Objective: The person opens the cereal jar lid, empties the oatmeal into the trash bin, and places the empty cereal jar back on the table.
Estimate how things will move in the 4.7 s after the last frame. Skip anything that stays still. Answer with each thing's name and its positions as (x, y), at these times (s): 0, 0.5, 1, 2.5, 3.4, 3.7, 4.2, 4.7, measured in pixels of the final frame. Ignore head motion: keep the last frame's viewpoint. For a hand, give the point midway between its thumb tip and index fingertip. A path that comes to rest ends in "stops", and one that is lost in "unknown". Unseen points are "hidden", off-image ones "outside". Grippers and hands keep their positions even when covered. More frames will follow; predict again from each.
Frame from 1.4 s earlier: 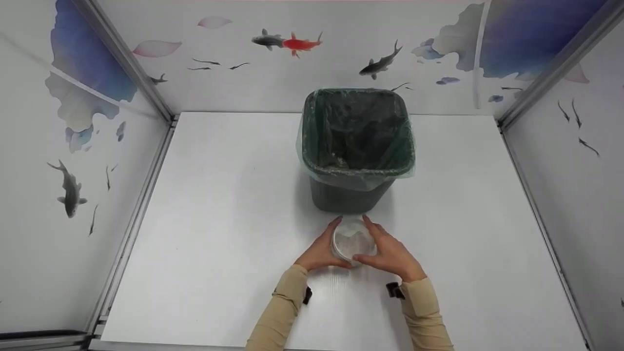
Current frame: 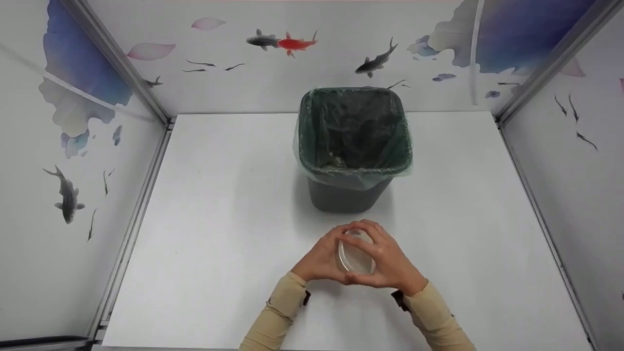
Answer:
clear plastic cereal jar: (353, 254) (352, 244) (350, 244) (298, 182) (290, 162) (285, 156) (283, 158) (290, 153)
round clear jar lid: (359, 252) (367, 241) (375, 240) (395, 248) stops
gray trash bin with green liner: (353, 147) (353, 147) (353, 147) (353, 147) (353, 147) (353, 147) (356, 151) (356, 167)
left hand: (360, 253) (362, 245) (357, 245) (303, 184) (295, 164) (290, 159) (288, 161) (294, 156)
right hand: (345, 254) (366, 231) (373, 235) (391, 246) (423, 157) (410, 140) (411, 153) (412, 170)

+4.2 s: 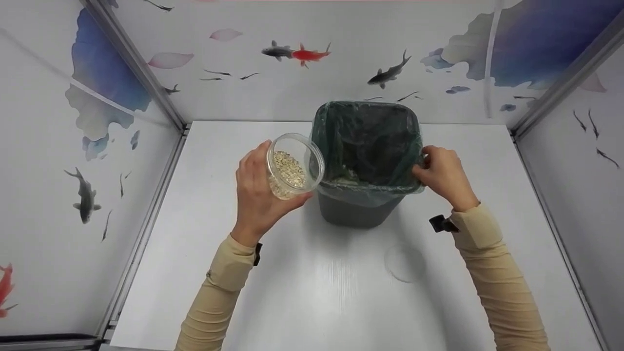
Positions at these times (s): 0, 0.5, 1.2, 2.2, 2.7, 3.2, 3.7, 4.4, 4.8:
clear plastic cereal jar: (293, 168) (300, 163) (300, 142) (307, 141) (305, 136) (302, 138) (306, 141) stops
gray trash bin with green liner: (366, 162) (365, 179) stops
left hand: (298, 170) (304, 165) (305, 145) (312, 144) (310, 139) (314, 141) (318, 145) (318, 148) (319, 150)
right hand: (422, 166) (422, 183) (424, 180) (424, 173) stops

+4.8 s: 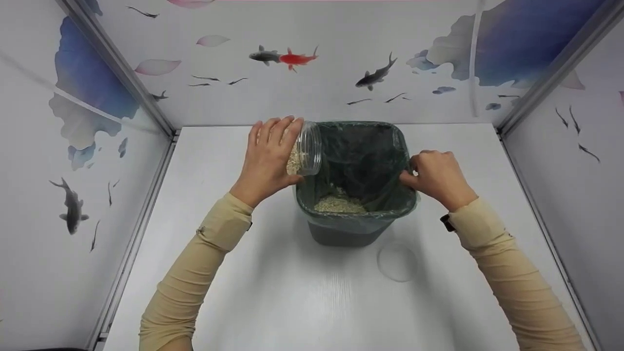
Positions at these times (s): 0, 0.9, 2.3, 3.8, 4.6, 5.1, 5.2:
clear plastic cereal jar: (294, 148) (297, 150) (300, 149) (308, 152) (315, 151) (320, 152) (323, 154)
left hand: (308, 153) (314, 155) (315, 141) (320, 158) (327, 160) (332, 151) (335, 154)

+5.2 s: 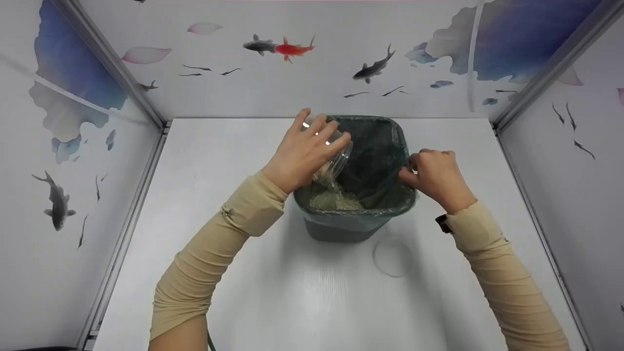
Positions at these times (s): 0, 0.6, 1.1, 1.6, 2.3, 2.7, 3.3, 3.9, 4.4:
left hand: (333, 149) (337, 148) (338, 146) (336, 148) (336, 139) (338, 143) (343, 148) stops

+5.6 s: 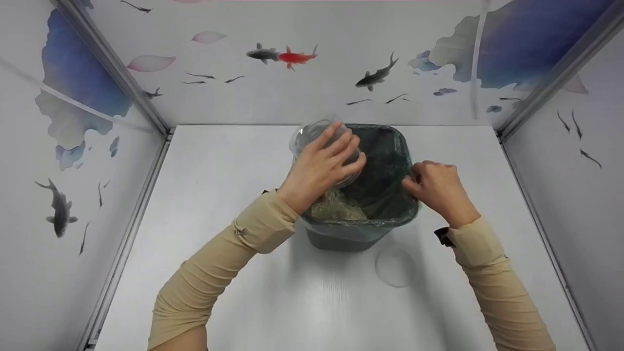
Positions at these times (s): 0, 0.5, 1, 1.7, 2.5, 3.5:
clear plastic cereal jar: (327, 154) (336, 154) (327, 154) (315, 153) (295, 147) (263, 234)
left hand: (352, 153) (360, 175) unknown
right hand: (419, 184) (419, 183) (418, 184) (416, 186) (413, 185) (427, 210)

